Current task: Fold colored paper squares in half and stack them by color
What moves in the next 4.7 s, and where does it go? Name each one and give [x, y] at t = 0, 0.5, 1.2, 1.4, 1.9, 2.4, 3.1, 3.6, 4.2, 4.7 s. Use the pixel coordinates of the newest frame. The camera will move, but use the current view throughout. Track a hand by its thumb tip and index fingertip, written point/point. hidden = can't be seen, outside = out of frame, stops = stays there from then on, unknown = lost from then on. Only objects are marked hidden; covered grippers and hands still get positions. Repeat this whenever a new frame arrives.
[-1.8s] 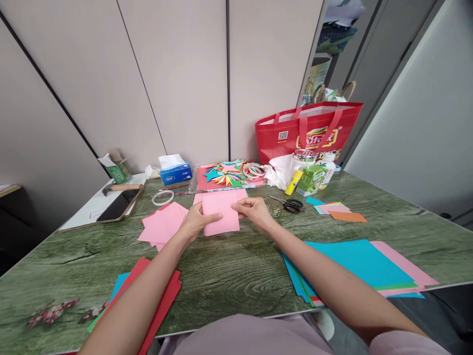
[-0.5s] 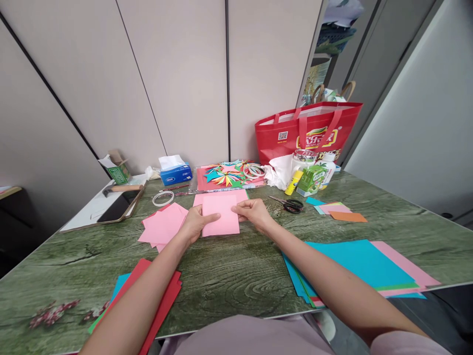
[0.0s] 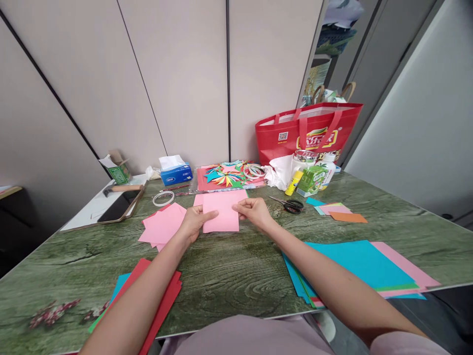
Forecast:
pink paper sheet: [221, 214] [222, 212] [223, 214] [224, 216] [224, 216] [223, 218] [224, 214] [226, 205] stops
left hand: [220, 213]/[218, 208] [219, 211]/[215, 211] [216, 209]/[213, 209] [214, 207]/[213, 206] [213, 206]/[210, 209] [211, 204]/[208, 208] [210, 201]/[212, 208] [218, 209]/[210, 218] [220, 209]/[221, 213] [216, 206]/[218, 210]
right hand: [231, 208]/[235, 210] [233, 206]/[237, 207] [234, 205]/[238, 208] [234, 206]/[238, 209] [234, 206]/[237, 209] [232, 207]/[236, 210] [234, 206]/[238, 208] [238, 201]/[241, 202] stops

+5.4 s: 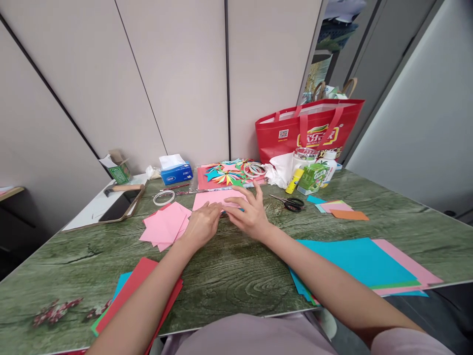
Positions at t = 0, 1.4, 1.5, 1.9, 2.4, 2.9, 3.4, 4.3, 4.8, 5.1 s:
pink paper sheet: [220, 203] [219, 188] [198, 178] [152, 213] [157, 217] stops
pink paper sheet: [201, 199] [201, 199] [201, 199] [201, 199] [221, 198] [222, 198] [219, 202] [221, 204] [220, 209] [220, 209]
left hand: [220, 214]/[229, 208] [206, 198]/[205, 203] [191, 193]/[193, 197] [168, 211]/[171, 201] [207, 206]/[208, 206] [214, 210]/[212, 208] [223, 215]/[198, 181] [223, 209]/[217, 195] [218, 204]/[216, 194] [219, 206]/[215, 197]
right hand: [230, 213]/[223, 210] [246, 194]/[244, 186] [243, 200]/[240, 192] [241, 210]/[236, 202] [242, 201]/[240, 202] [242, 203]/[237, 200] [240, 206]/[230, 203] [232, 206]/[238, 183] [231, 206]/[235, 205] [231, 206]/[234, 207]

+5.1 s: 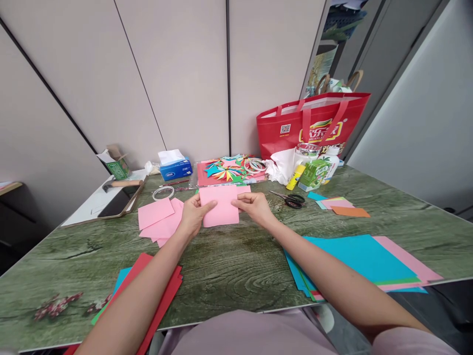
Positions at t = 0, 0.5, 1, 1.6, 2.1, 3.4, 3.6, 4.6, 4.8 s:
left hand: [218, 202]/[215, 193] [218, 202]/[214, 194] [218, 202]/[214, 194] [219, 204]/[215, 198] [216, 203]/[214, 199] [219, 207]/[215, 200] [219, 206]/[215, 200] [213, 202]/[208, 203] [213, 202]/[207, 204]
right hand: [231, 202]/[234, 204] [232, 203]/[233, 204] [232, 203]/[232, 205] [232, 204]/[231, 204] [229, 211]/[231, 210] [230, 214]/[234, 209] [230, 213]/[235, 209] [234, 210]/[240, 205] [234, 210]/[239, 205]

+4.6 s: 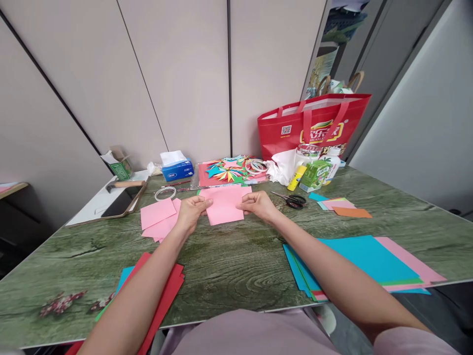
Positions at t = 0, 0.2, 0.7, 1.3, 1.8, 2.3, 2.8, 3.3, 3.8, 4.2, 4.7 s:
pink paper sheet: [225, 207] [224, 207] [223, 208] [222, 209] [225, 200] [227, 197] [228, 193] [222, 200] stops
left hand: [215, 201]/[210, 203] [215, 201]/[209, 204] [211, 198]/[207, 203] [207, 194]/[205, 197] [217, 201]/[209, 214] [218, 202]/[219, 207] [219, 201]/[223, 204] [218, 210]/[224, 202] [221, 210]/[227, 204] [215, 205]/[221, 199] [215, 202]/[222, 198]
right hand: [235, 210]/[241, 205] [235, 210]/[241, 205] [235, 211]/[240, 207] [233, 212]/[239, 208] [237, 205]/[242, 202] [238, 203]/[242, 200] [239, 200]/[242, 197] [232, 210]/[225, 202] [235, 206]/[231, 205] [249, 190]/[247, 189] [240, 199]/[239, 195]

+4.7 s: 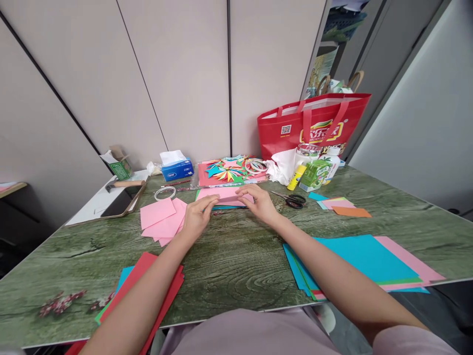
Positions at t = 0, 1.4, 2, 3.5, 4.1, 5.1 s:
pink paper sheet: [225, 197] [156, 215] stops
pink paper sheet: [224, 190] [224, 190] [217, 195] [221, 199] [221, 196] [229, 201]
left hand: [215, 202]/[222, 198] [215, 199]/[214, 202] [212, 198]/[208, 192] [214, 199]/[209, 194] [221, 204]/[225, 203] [221, 205]/[217, 194]
right hand: [240, 199]/[239, 195] [247, 192]/[244, 192] [239, 195]/[237, 192] [244, 190]/[244, 195] [235, 207]/[238, 206] [238, 198]/[237, 198]

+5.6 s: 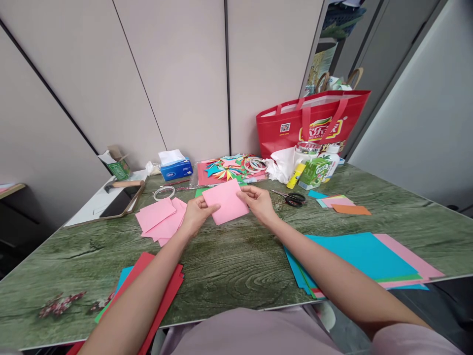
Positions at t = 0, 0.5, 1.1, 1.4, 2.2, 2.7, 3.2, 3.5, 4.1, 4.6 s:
left hand: [222, 205]/[220, 197] [222, 205]/[219, 197] [221, 205]/[217, 196] [221, 205]/[217, 196] [221, 204]/[220, 200] [222, 208]/[221, 205] [218, 202]/[217, 200] [216, 200]/[217, 198] [211, 196]/[215, 199] [208, 192]/[213, 199]
right hand: [238, 194]/[237, 192] [238, 194]/[237, 196] [238, 194]/[236, 195] [238, 194]/[237, 196] [237, 199]/[239, 199] stops

